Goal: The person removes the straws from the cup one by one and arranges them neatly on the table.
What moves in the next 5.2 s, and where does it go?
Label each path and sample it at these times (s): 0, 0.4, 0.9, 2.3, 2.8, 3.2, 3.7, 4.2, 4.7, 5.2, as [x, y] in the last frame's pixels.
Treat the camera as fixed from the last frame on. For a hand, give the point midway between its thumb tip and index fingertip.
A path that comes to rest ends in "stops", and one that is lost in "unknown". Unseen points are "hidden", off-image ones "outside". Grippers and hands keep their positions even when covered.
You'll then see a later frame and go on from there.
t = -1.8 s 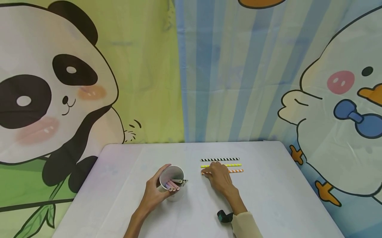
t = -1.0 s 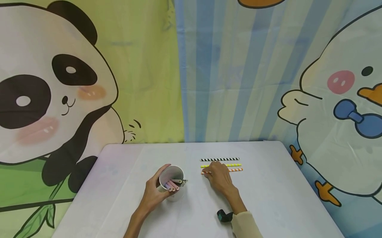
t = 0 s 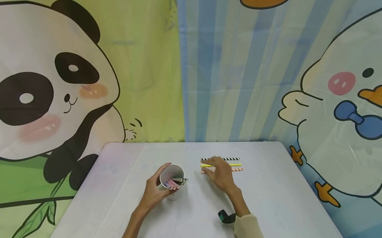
black and white striped straw: hidden hidden hidden [176, 180] [177, 174] [182, 167] [195, 161] [207, 160] [217, 163] [224, 163]
right hand: [200, 167] [196, 161] [185, 170] [176, 182] [177, 171] [184, 163] [199, 156] [210, 154] [215, 157] [214, 161]

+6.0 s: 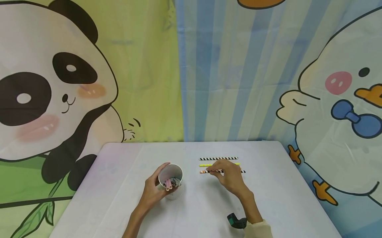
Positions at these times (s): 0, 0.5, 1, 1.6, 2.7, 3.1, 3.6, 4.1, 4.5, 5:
right hand: [207, 174] [206, 177] [205, 179] [205, 178] [203, 179] [203, 179] [203, 178] [203, 177] [201, 170] [193, 168]

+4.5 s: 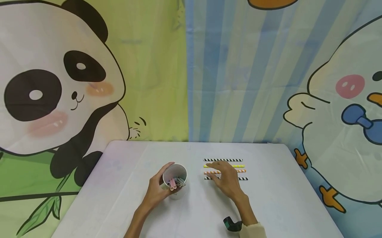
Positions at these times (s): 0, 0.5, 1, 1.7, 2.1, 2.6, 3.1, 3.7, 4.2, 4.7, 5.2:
pink and white striped straw: hidden hidden [173, 184] [173, 184] [173, 184] [173, 183] [174, 181] [177, 178] [177, 177] [181, 174] [190, 169]
right hand: [206, 171] [198, 169] [182, 179] [170, 189] [170, 189] [170, 188] [171, 185] [176, 176] [176, 174] [181, 171] [191, 166]

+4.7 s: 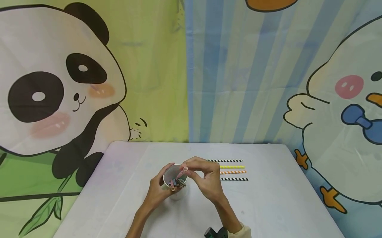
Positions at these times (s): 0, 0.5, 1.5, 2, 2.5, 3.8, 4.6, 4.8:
pink and white striped straw: [181, 174] [190, 170] [211, 164] [220, 169] [225, 173] [229, 177] [230, 181] [229, 182]
right hand: [181, 171] [191, 166] [209, 166] [210, 168] [209, 172] [209, 179] [210, 183] [209, 184]

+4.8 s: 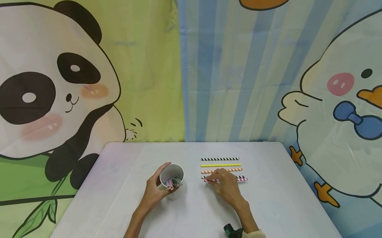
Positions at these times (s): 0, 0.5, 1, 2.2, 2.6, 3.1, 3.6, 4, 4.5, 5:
right hand: [206, 182] [204, 185] [204, 185] [204, 185] [204, 185] [204, 184] [203, 184] [204, 181] [196, 175] [180, 181]

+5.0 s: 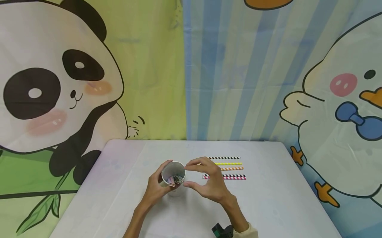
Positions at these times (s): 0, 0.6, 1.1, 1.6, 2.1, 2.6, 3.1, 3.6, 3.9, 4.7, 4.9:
red and white striped straw: [172, 181] [172, 181] [172, 183] [173, 181] [176, 175] [180, 170] [197, 161] [214, 161] [218, 165] [228, 172] [229, 174]
right hand: [182, 178] [169, 187] [169, 187] [170, 182] [176, 169] [182, 163] [203, 156] [216, 156] [214, 160] [210, 170] [208, 174]

